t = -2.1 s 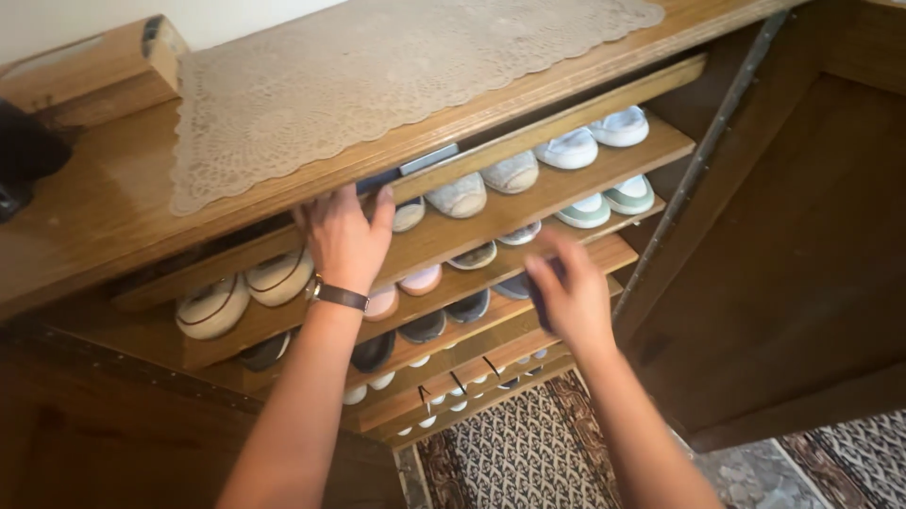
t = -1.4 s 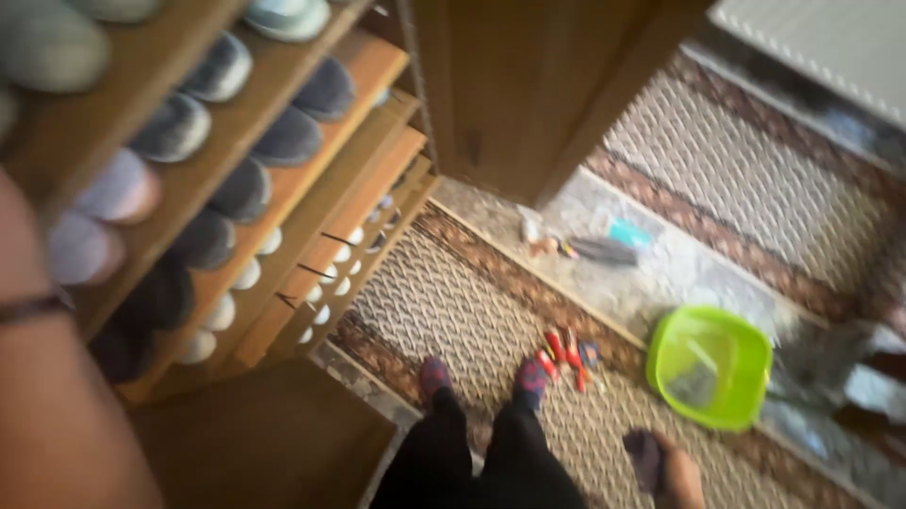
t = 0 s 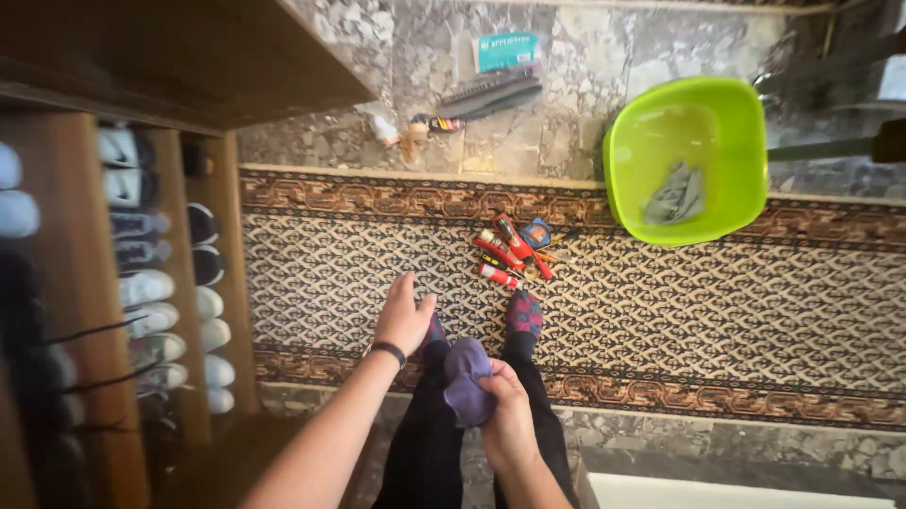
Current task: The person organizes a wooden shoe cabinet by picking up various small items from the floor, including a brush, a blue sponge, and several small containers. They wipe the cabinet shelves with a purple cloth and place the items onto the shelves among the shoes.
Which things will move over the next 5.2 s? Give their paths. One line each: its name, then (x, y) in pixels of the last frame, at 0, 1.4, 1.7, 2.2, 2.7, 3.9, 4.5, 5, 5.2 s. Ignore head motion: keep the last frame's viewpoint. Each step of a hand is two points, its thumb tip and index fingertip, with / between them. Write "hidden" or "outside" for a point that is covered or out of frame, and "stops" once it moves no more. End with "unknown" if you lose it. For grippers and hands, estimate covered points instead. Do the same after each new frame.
purple cloth: (467, 380) (492, 300) (504, 290) (467, 244) (499, 253) (444, 300) (215, 332) outside outside
red polish tube with black label and black sponge tip: (511, 235) (487, 237) (473, 229) (462, 286) (480, 281) (386, 264) (189, 278) outside outside
left hand: (432, 292)/(407, 271) (473, 239)/(471, 230) (477, 242)/(462, 232) (474, 281)/(467, 262) (478, 292)/(470, 273) (377, 258)/(384, 245) (154, 335)/(198, 295) outside outside
right hand: (485, 378)/(479, 363) (504, 301)/(505, 293) (514, 288)/(520, 277) (467, 263)/(463, 253) (516, 250)/(504, 246) (448, 304)/(459, 293) (273, 361)/(224, 372) unknown

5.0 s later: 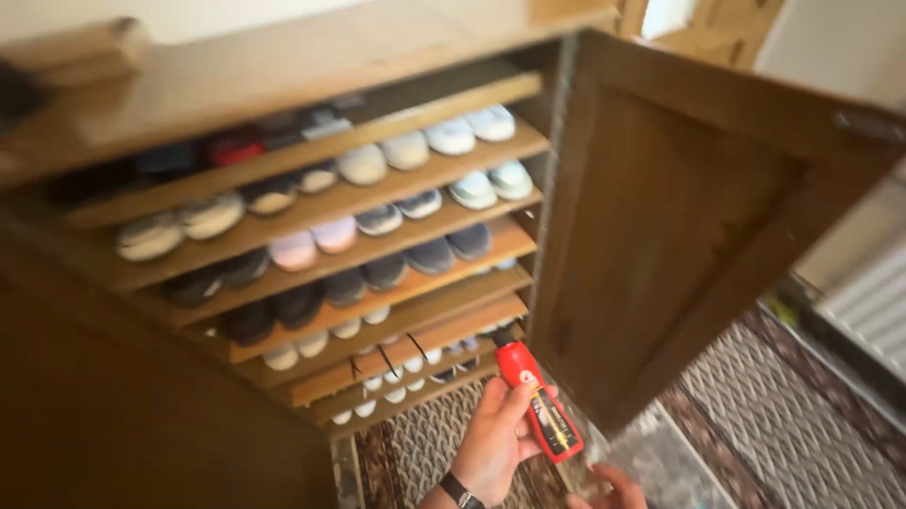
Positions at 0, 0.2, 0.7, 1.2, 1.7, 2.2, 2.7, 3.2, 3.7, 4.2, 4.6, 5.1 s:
purple cloth: (536, 463) (524, 434) (467, 271) (388, 193) (406, 179) (399, 187) outside outside outside outside outside outside
red polish tube with black label and black sponge tip: (537, 396) (501, 344) (424, 224) (383, 164) hidden hidden hidden hidden hidden hidden hidden hidden
left hand: (516, 382)/(528, 377) (492, 332)/(498, 327) (368, 216)/(364, 201) (366, 171)/(368, 157) (360, 200)/(365, 188) (359, 251)/(373, 250) (482, 364)/(489, 363) outside outside outside outside outside

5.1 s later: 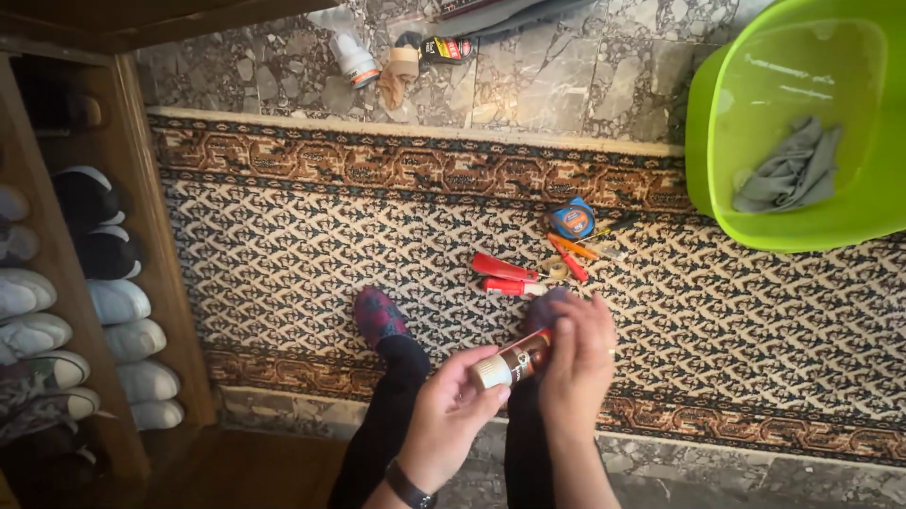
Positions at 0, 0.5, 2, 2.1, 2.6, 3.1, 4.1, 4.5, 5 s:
purple cloth: (546, 311) (512, 320) outside outside hidden hidden hidden hidden hidden
red and brown polish tube with cream cap: (515, 361) (533, 289) outside outside hidden hidden hidden hidden hidden
beige cap with black top label: hidden hidden (222, 500) outside outside hidden hidden hidden hidden
left hand: (503, 392)/(496, 352) (510, 360)/(496, 329) outside outside unknown
right hand: (563, 321)/(554, 308) (565, 325)/(531, 310) outside/(228, 459) outside outside unknown

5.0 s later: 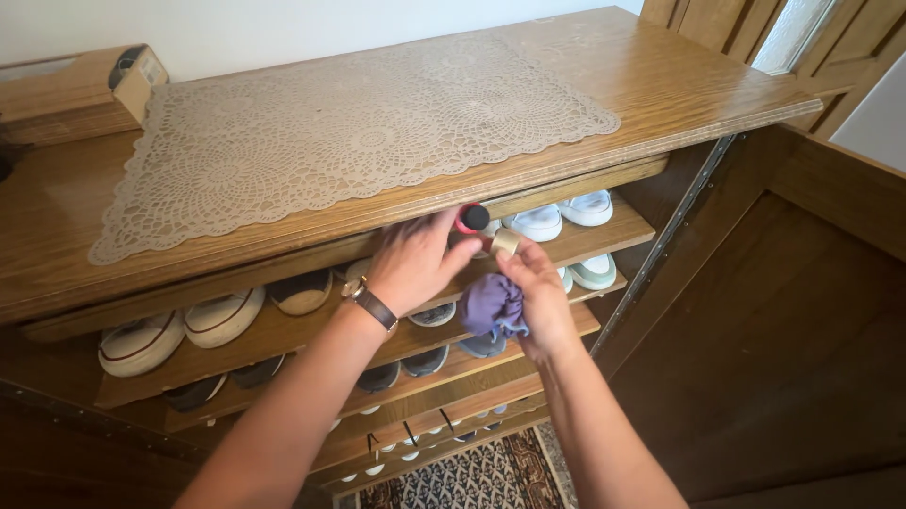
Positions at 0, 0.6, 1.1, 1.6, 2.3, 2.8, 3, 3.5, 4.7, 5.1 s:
purple cloth: (491, 307) (552, 369) (568, 439) (543, 489) (488, 332) (468, 281) (468, 276) (457, 286) outside outside
red polish tube with black label and black sponge tip: (469, 219) (485, 285) (495, 360) (495, 377) (459, 244) (468, 226) (463, 219) hidden (476, 209) (476, 209)
beige cap with black top label: (504, 245) (552, 320) (554, 403) (552, 437) (488, 278) (476, 221) (470, 212) hidden (471, 194) (471, 194)
left hand: (467, 237)/(461, 196) (490, 296)/(517, 280) (512, 366)/(533, 361) (514, 403)/(545, 393) (480, 292)/(496, 247) (468, 231)/(472, 207) (466, 218)/(458, 205) (455, 202)/(449, 193) (443, 213)/(419, 188) outside
right hand: (503, 254)/(500, 233) (540, 344)/(561, 298) (545, 421)/(563, 367) (528, 451)/(565, 395) (495, 272)/(499, 253) (482, 228)/(477, 220) (478, 226)/(470, 209) (467, 247)/(468, 216) outside outside

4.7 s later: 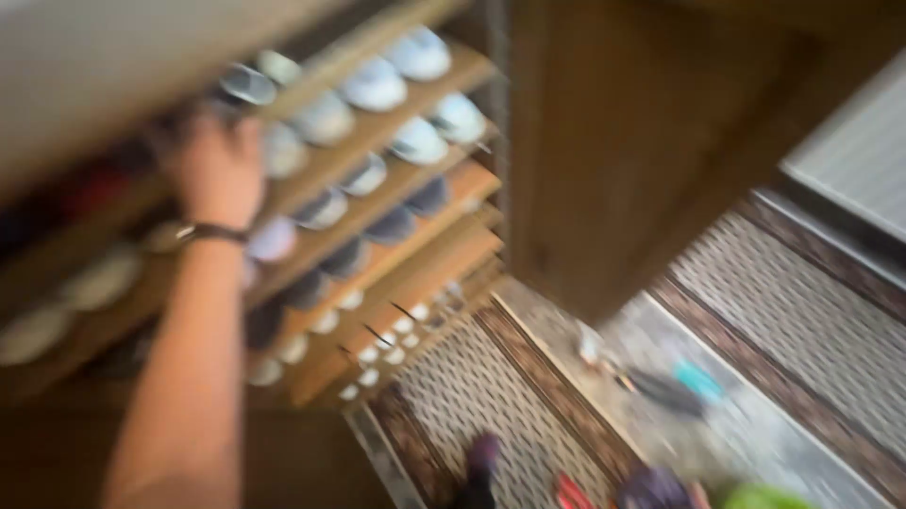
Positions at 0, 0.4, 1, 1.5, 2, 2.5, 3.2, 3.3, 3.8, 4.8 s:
purple cloth: (654, 491) outside outside outside outside outside (646, 380) (631, 370) (571, 305) (347, 90)
red tube with white cap: hidden outside outside outside outside (596, 485) (626, 373) (622, 349) (505, 239) (325, 32)
left hand: (252, 122)/(218, 109) (561, 505)/(559, 467) (557, 488)/(546, 472) outside outside (588, 501)/(585, 480) (611, 400)/(611, 381) (606, 372)/(605, 353) (497, 265)/(493, 240) (311, 185)/(287, 153)
right hand: (678, 463)/(639, 463) outside outside outside outside outside (642, 391)/(640, 373) (624, 376)/(625, 356) (579, 279)/(570, 290) (333, 43)/(343, 26)

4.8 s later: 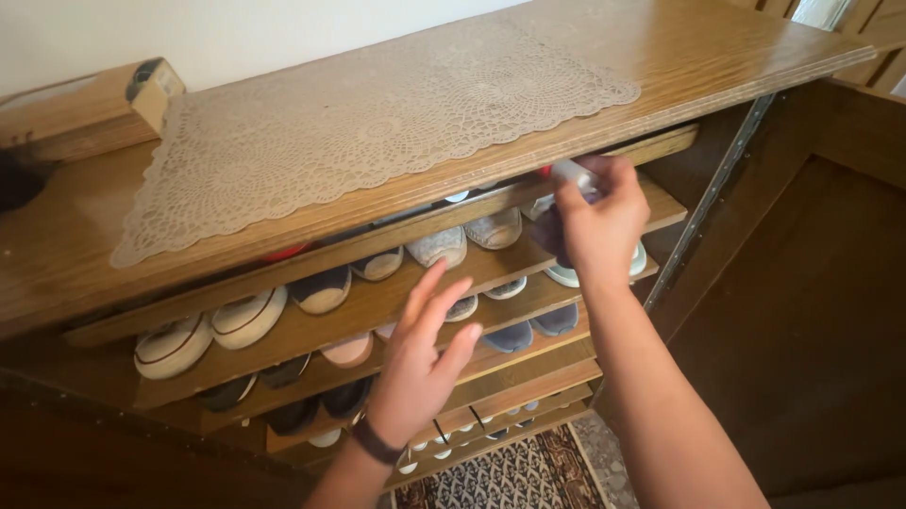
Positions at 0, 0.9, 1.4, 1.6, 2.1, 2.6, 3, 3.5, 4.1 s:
purple cloth: (553, 230) (548, 230) (545, 230) (540, 232) (540, 231) (537, 236) (536, 244) (610, 313) outside
red tube with white cap: (566, 173) (541, 142) (532, 164) hidden hidden hidden hidden (552, 208) hidden
left hand: (474, 332)/(465, 283) (477, 233)/(441, 184) (472, 223)/(431, 190) (474, 237)/(429, 196) (470, 237)/(432, 189) (482, 214)/(448, 219) (460, 208)/(459, 217) (495, 252)/(467, 217) outside
right hand: (565, 182)/(583, 168) (529, 159)/(540, 137) (530, 171)/(539, 151) (517, 168)/(530, 169) (523, 174)/(529, 173) (514, 182)/(530, 180) (518, 184)/(533, 184) (631, 259)/(628, 245) outside

